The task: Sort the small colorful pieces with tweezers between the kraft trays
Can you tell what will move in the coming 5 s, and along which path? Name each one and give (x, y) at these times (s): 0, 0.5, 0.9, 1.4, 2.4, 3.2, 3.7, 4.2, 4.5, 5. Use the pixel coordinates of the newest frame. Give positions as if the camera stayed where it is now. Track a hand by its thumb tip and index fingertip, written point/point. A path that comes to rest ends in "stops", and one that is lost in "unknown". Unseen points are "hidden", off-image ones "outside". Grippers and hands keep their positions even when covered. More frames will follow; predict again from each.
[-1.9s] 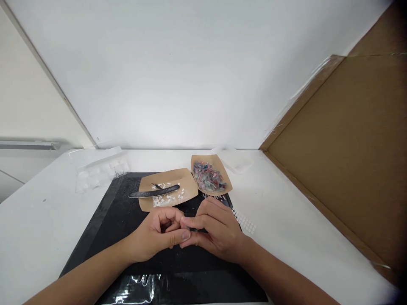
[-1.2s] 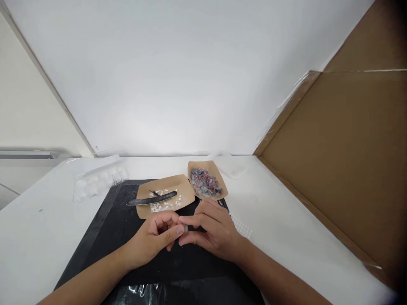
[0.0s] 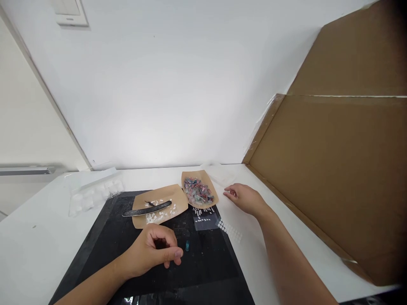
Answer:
small gray nail tip: hidden hidden hidden hidden (207, 188) (179, 226) (176, 221) stops
left hand: (183, 252)/(175, 260) (184, 251)/(173, 257) (185, 246)/(175, 254) (185, 246)/(175, 255) (183, 245)/(175, 251) (177, 233)/(174, 229) (175, 227)/(176, 217) stops
right hand: (225, 192)/(226, 192) (227, 194)/(222, 193) (217, 186)/(216, 192) (209, 197)/(209, 197) (208, 186)/(207, 190) (179, 222)/(178, 223) (183, 216)/(181, 218) (183, 214)/(186, 219) (189, 205)/(190, 203) (202, 194)/(200, 192)

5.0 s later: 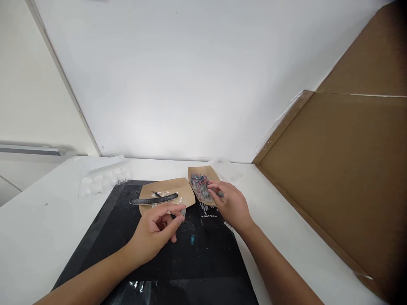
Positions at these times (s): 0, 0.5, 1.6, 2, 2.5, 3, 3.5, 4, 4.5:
small pinkish nail tip: hidden hidden hidden hidden hidden (212, 186) (186, 222) (187, 219) (194, 201)
left hand: (183, 217)/(186, 208) (181, 218)/(185, 209) (181, 221)/(187, 214) (181, 218)/(183, 214) (181, 219)/(183, 212) (182, 220)/(185, 218) (182, 224)/(185, 224) (184, 226)/(178, 223) (177, 215)/(179, 211)
right hand: (211, 189)/(208, 188) (218, 184)/(211, 181) (191, 212)/(193, 214) (214, 186)/(213, 183) (218, 183)/(218, 179) (216, 186)/(211, 189) (185, 227)/(184, 220) (188, 217)/(187, 216) (196, 204)/(193, 200)

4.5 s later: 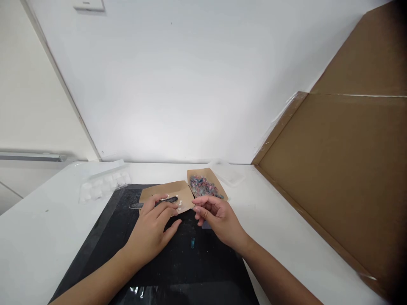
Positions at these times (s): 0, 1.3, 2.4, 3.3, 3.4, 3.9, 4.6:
black nail file: (157, 202) (171, 211) (167, 207) (172, 204) (177, 208) (167, 243) (179, 216)
kraft tray with white bits: (167, 199) (173, 210) (169, 212) stops
small pinkish nail tip: (193, 204) (198, 201) (192, 209) (191, 212) (193, 212) (188, 215) (186, 217)
left hand: (177, 219)/(179, 215) (174, 215)/(174, 211) (165, 208)/(164, 210) (175, 208)/(176, 224) (180, 213)/(183, 225) (187, 222)/(192, 227) (184, 221)/(187, 239)
right hand: (195, 207)/(193, 203) (201, 202)/(201, 205) (194, 209)/(196, 213) (194, 213)/(195, 218) (194, 214)/(196, 219) (190, 219)/(192, 221) (190, 217)/(194, 226)

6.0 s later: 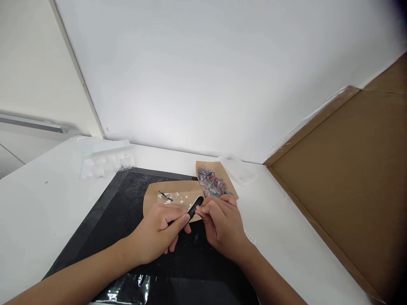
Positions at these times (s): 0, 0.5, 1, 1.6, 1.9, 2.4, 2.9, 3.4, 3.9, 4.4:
black nail file: (191, 212) (191, 209) (184, 207) (183, 209) (187, 207) (188, 207) (188, 206) stops
small pinkish nail tip: (196, 208) (202, 205) (207, 199) (203, 202) (202, 201) (196, 206) (194, 205) stops
left hand: (191, 215)/(188, 235) (191, 214)/(190, 228) (191, 211)/(197, 196) (192, 219)/(192, 202) (192, 213)/(188, 209) (193, 213)/(193, 209) stops
right hand: (202, 208)/(206, 219) (206, 205)/(207, 211) (212, 203)/(211, 207) (207, 205)/(207, 210) (206, 204)/(206, 210) (201, 207)/(202, 214) (198, 205)/(201, 214) stops

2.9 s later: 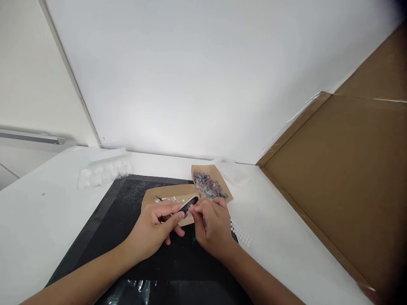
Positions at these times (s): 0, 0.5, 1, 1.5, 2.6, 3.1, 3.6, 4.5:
left hand: (186, 214)/(191, 211) (186, 212)/(190, 210) (185, 210)/(189, 210) (185, 211)/(189, 211) (185, 211)/(189, 210) (184, 212)/(189, 212) (184, 211)/(190, 211) (184, 213)/(187, 225)

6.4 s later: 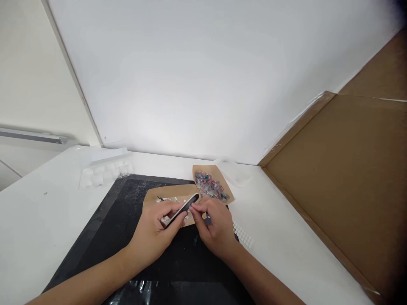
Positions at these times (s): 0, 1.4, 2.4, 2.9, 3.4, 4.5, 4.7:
small pinkish nail tip: (191, 206) (194, 207) (191, 207) (198, 201) (196, 199) (186, 210) (189, 208)
left hand: (186, 213)/(192, 207) (184, 210)/(188, 205) (185, 215)/(192, 209) (186, 215)/(193, 212) (185, 214)/(192, 216) (185, 213)/(192, 215) (184, 214)/(193, 210)
right hand: (194, 210)/(193, 212) (196, 209)/(196, 210) (194, 207)/(196, 206) (200, 203)/(201, 207) (198, 203)/(198, 208) (194, 206)/(193, 212) (193, 206)/(195, 212)

